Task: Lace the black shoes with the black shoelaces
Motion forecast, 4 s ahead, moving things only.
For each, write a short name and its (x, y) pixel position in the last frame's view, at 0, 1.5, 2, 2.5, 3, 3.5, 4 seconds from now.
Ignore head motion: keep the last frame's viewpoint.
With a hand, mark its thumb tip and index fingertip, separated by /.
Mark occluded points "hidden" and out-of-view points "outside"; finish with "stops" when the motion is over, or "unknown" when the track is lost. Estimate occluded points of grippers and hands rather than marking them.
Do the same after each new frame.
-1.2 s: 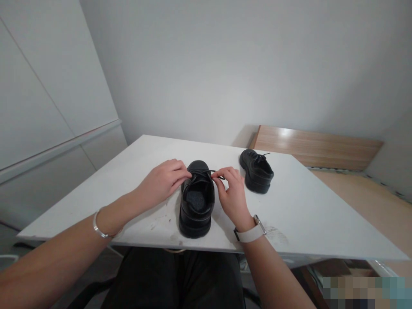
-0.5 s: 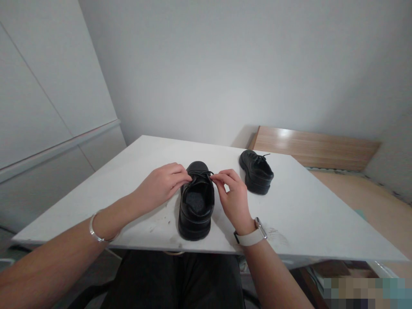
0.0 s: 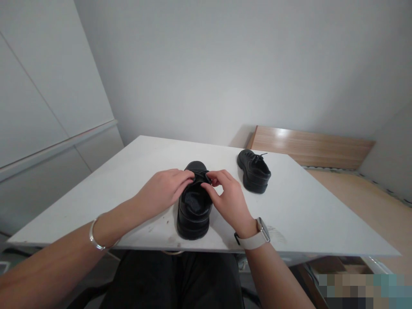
left hand: (191, 182)/(193, 180) (199, 172)/(198, 178) (202, 178)/(203, 181) (198, 176)/(200, 175) (197, 176)/(197, 173) (189, 178)/(184, 181) (207, 178)/(204, 178)
right hand: (205, 185)/(205, 178) (204, 165)/(201, 160) (189, 172)/(184, 173) (202, 174)/(196, 176) (203, 170)/(202, 166) (221, 178)/(217, 175) (208, 177)/(202, 177)

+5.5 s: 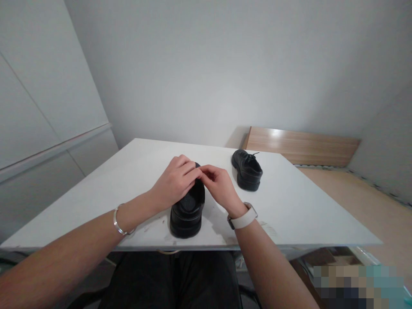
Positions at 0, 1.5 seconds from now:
black leather shoe: (188, 203) (203, 173)
black shoelace: (198, 171) (204, 160)
left hand: (197, 176)/(198, 179) (153, 219)/(160, 215)
right hand: (198, 174)/(193, 175) (207, 191)/(205, 187)

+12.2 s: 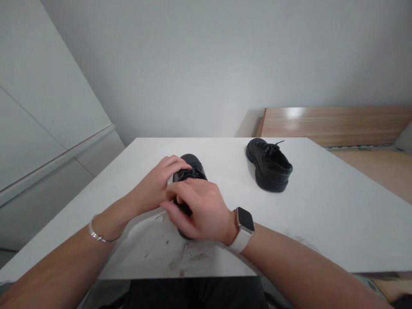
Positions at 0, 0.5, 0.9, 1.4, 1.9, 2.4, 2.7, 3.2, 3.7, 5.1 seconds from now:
black leather shoe: (190, 189) (194, 198) stops
left hand: (188, 182)/(193, 172) (188, 177)/(190, 171) (187, 173)/(189, 172) (189, 174)/(189, 174) (178, 168)/(179, 172) (179, 173)/(177, 174) (179, 168)/(179, 163) (180, 167)/(177, 169) (174, 168)/(173, 151) (181, 169)/(180, 170)
right hand: (166, 202)/(170, 199) (195, 177)/(187, 170) (194, 173)/(188, 167) (206, 170)/(198, 171) (199, 166)/(198, 170) (200, 166)/(200, 169) (200, 165)/(200, 168) (203, 161)/(204, 165) (204, 163)/(204, 158) (201, 165)/(201, 169)

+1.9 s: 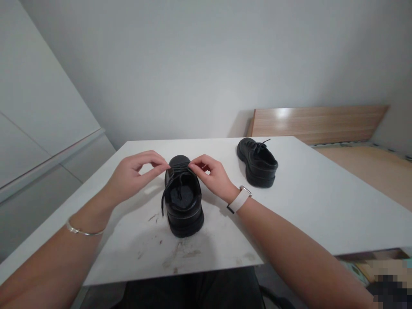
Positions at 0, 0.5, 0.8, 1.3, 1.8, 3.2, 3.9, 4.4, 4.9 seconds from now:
left hand: (169, 169)/(171, 173) (171, 173)/(169, 175) (171, 169)/(170, 164) (172, 167)/(169, 169) (165, 169)/(163, 152) (173, 170)/(172, 171) (173, 170)/(169, 175) (171, 166)/(166, 164) (166, 161)/(164, 165)
right hand: (190, 166)/(190, 169) (191, 166)/(192, 169) (191, 165)/(191, 168) (194, 161)/(194, 165) (195, 163)/(195, 158) (193, 165)/(192, 169) (192, 164)/(193, 167) (193, 162)/(197, 161) (197, 159)/(201, 159)

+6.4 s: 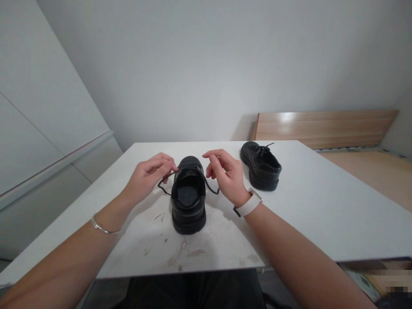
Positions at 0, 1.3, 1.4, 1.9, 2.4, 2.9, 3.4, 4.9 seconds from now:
left hand: (174, 165)/(176, 174) (180, 170)/(178, 170) (179, 170)/(178, 170) (179, 168)/(177, 170) (180, 170)/(176, 169) (172, 161)/(165, 161) (175, 168)/(171, 172) (182, 167)/(182, 166)
right hand: (210, 158)/(203, 159) (201, 167)/(200, 168) (202, 166)/(200, 167) (203, 165)/(201, 167) (200, 166)/(202, 168) (199, 168)/(203, 165) (205, 169)/(209, 170) (200, 166)/(196, 165)

